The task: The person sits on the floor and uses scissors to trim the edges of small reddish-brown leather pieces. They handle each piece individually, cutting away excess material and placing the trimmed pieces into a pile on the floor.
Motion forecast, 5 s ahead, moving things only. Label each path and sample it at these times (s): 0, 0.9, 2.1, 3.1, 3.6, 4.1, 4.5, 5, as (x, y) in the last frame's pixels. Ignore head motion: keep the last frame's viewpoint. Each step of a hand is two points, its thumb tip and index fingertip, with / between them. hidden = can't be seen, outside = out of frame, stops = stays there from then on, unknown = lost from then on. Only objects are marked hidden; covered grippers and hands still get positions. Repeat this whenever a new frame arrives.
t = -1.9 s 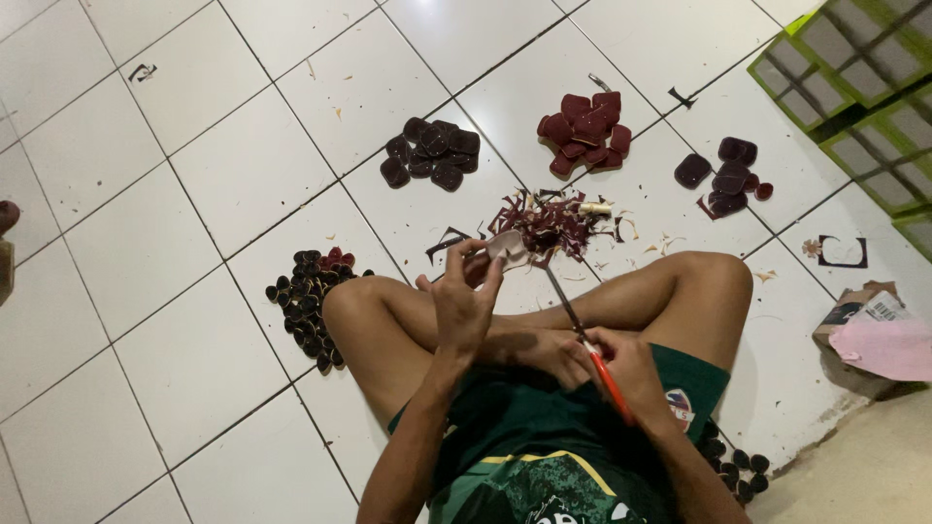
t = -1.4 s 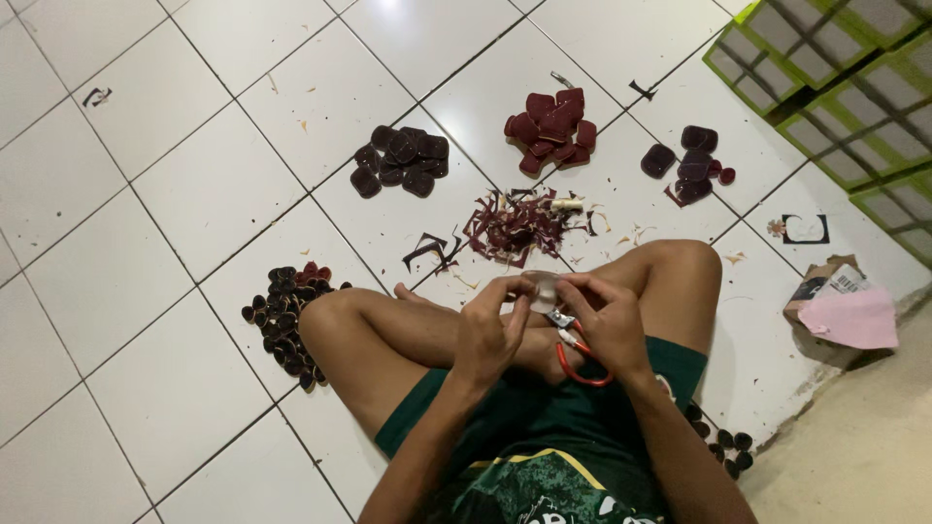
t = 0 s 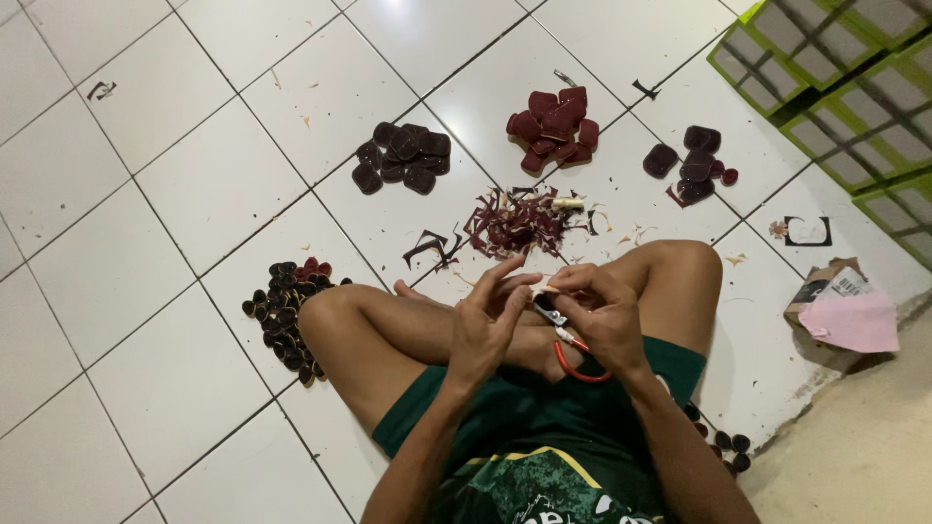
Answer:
reddish-brown leather piece: (540, 297) (556, 300) (541, 294) (571, 281) (570, 269) (566, 273) (542, 277) (546, 281)
left hand: (528, 294)/(521, 260) (544, 307)/(541, 288) (541, 293)/(534, 285) (561, 279)/(556, 267) (558, 270)/(558, 259) (560, 282)/(556, 264) (537, 280)/(528, 270) (546, 287)/(535, 274)
right hand: (553, 299)/(551, 284) (561, 296)/(554, 286) (550, 295)/(552, 283) (573, 289)/(576, 268) (575, 268)/(577, 259) (575, 271)/(567, 263) (552, 288)/(555, 273) (552, 279)/(557, 270)

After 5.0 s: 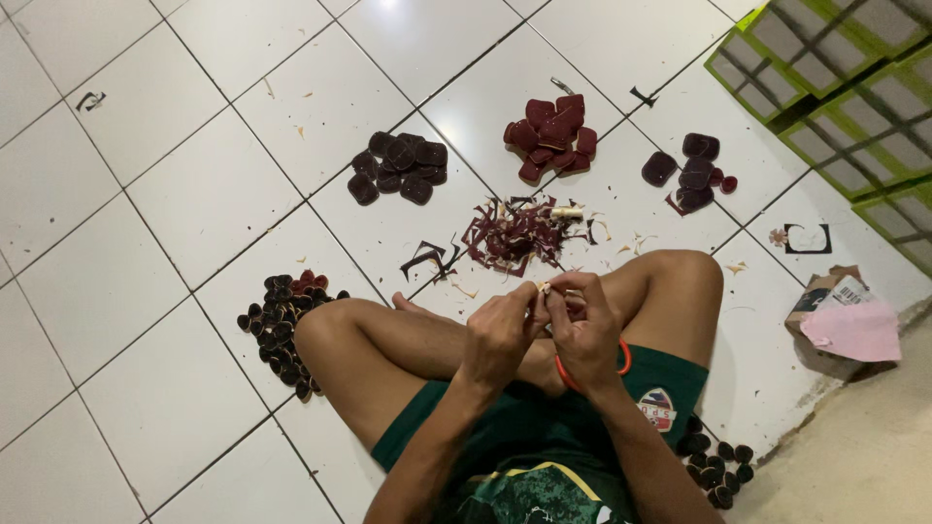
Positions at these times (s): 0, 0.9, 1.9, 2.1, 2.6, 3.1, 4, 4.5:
reddish-brown leather piece: (546, 295) (552, 286) (563, 287) (557, 286) (573, 284) (533, 298) (544, 301) (542, 303)
left hand: (547, 302)/(535, 289) (534, 288)/(533, 286) (534, 292)/(526, 273) (540, 294)/(538, 283) (555, 316)/(554, 306) (535, 312)/(516, 281) stops
right hand: (552, 292)/(557, 284) (546, 289)/(546, 274) (559, 286)/(563, 278) (558, 287)/(554, 279) (572, 282)/(568, 269) (558, 296)/(550, 285) (553, 302)/(546, 291) (553, 303)/(547, 294)

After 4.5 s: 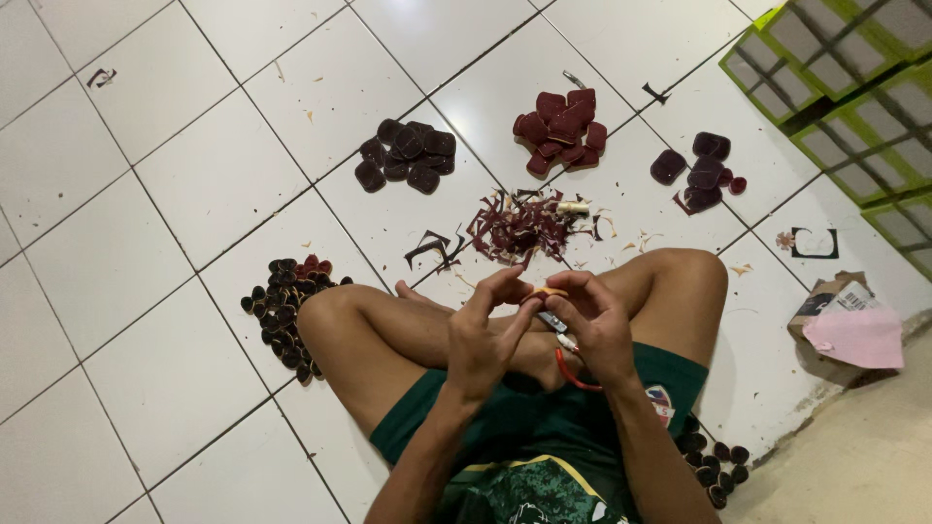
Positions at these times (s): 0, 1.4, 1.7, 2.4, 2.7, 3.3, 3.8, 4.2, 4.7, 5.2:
left hand: (536, 304)/(517, 268) (526, 303)/(524, 291) (533, 300)/(528, 284) (532, 305)/(533, 297) (526, 307)/(525, 299) (522, 298)/(517, 279) (533, 306)/(530, 276) (545, 315)/(536, 288) (536, 313)/(533, 292) (520, 307)/(528, 306)
right hand: (555, 296)/(551, 288) (547, 297)/(547, 286) (553, 293)/(553, 278) (551, 307)/(554, 287) (552, 303)/(555, 296) (552, 298)/(538, 286) (566, 295)/(526, 275) (562, 306)/(527, 270) (558, 309)/(524, 276) (556, 305)/(533, 293)

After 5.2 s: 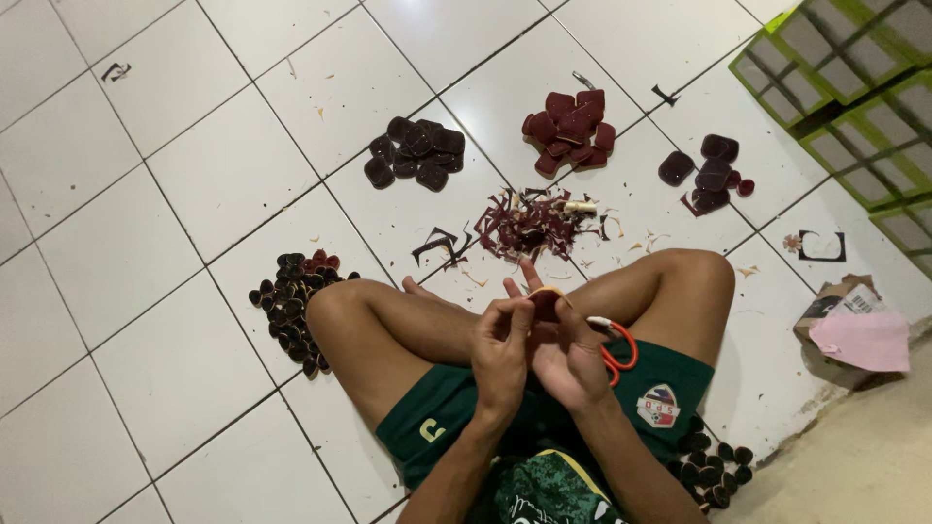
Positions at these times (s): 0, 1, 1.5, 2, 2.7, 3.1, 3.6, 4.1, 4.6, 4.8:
orange-handled scissors: (596, 329) (596, 329) (596, 329) (596, 329) (596, 329) (596, 329) (596, 329) (575, 331) (577, 278) (571, 297)
reddish-brown leather piece: (545, 303) (513, 295) (523, 292) (514, 290) (541, 260) (590, 144) hidden hidden hidden hidden
dark brown leather piece: (431, 176) (431, 176) (431, 176) (431, 176) (431, 176) (431, 176) (431, 174) (441, 187) (527, 262) (535, 276)
left hand: (528, 304)/(535, 303) (510, 298)/(509, 291) (511, 298)/(510, 280) (506, 287)/(509, 280) (541, 276)/(538, 266) (455, 214)/(450, 209) (451, 182)/(436, 168) (441, 183)/(436, 178) (527, 273)/(526, 275) (526, 295)/(541, 290)
right hand: (564, 302)/(541, 290) (545, 289)/(516, 265) (533, 304)/(513, 277) (559, 281)/(529, 264) (555, 237)/(550, 236) (558, 116)/(588, 99) (513, 116)/(546, 73) (587, 369)/(586, 330) (548, 288)/(565, 273) (550, 292)/(566, 273)

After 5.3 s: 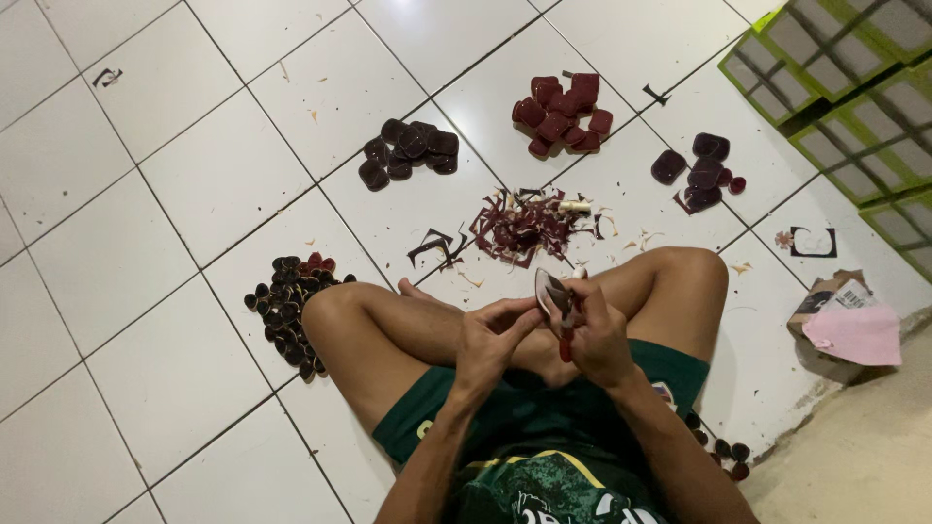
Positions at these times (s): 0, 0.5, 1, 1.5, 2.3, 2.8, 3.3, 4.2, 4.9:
orange-handled scissors: (565, 311) (572, 312) (582, 310) (583, 307) (543, 345) (538, 347) (538, 347) (576, 335) (576, 335)
dark brown leather piece: (545, 293) (529, 281) (537, 286) (542, 279) (494, 257) (489, 256) (488, 260) (555, 282) (542, 277)
left hand: (535, 317)/(540, 302) (519, 296)/(530, 290) (525, 300)/(533, 293) (526, 295)/(529, 281) (491, 271)/(484, 262) (486, 272)/(477, 261) (488, 276)/(480, 264) (541, 290)/(534, 277) (537, 281)/(532, 277)
right hand: (549, 303)/(566, 284) (549, 298)/(567, 279) (551, 294)/(560, 285) (559, 292)/(571, 282) (547, 342)/(521, 349) (539, 343)/(518, 356) (536, 338)/(520, 360) (582, 297)/(578, 286) (553, 295)/(550, 279)

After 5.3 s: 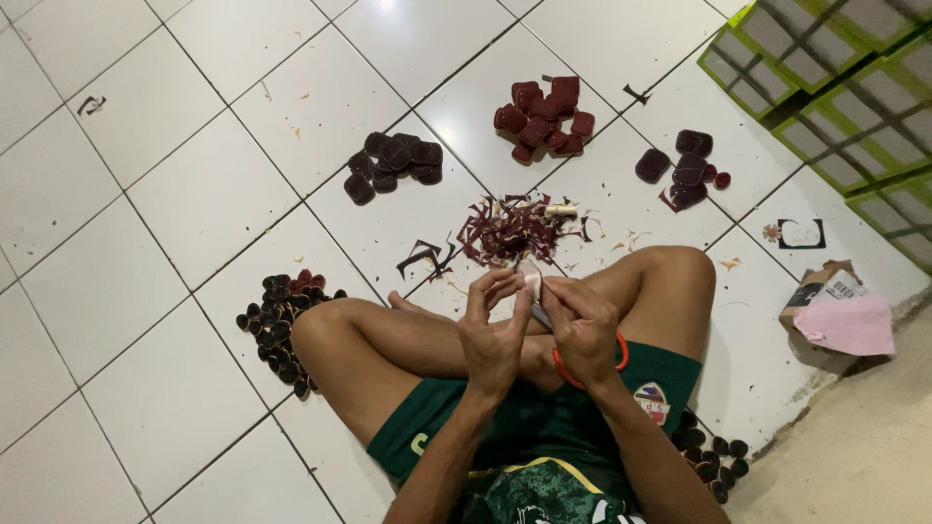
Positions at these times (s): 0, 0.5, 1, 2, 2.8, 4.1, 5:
dark brown leather piece: (529, 282) (523, 286) (537, 308) (528, 310) (533, 296) (532, 291) (548, 286)
right hand: (544, 291)/(545, 280) (535, 296)/(535, 282) (541, 305)/(543, 290) (538, 313)/(533, 297) (539, 295)/(542, 286) (540, 289)/(547, 283) (545, 284)/(547, 269)

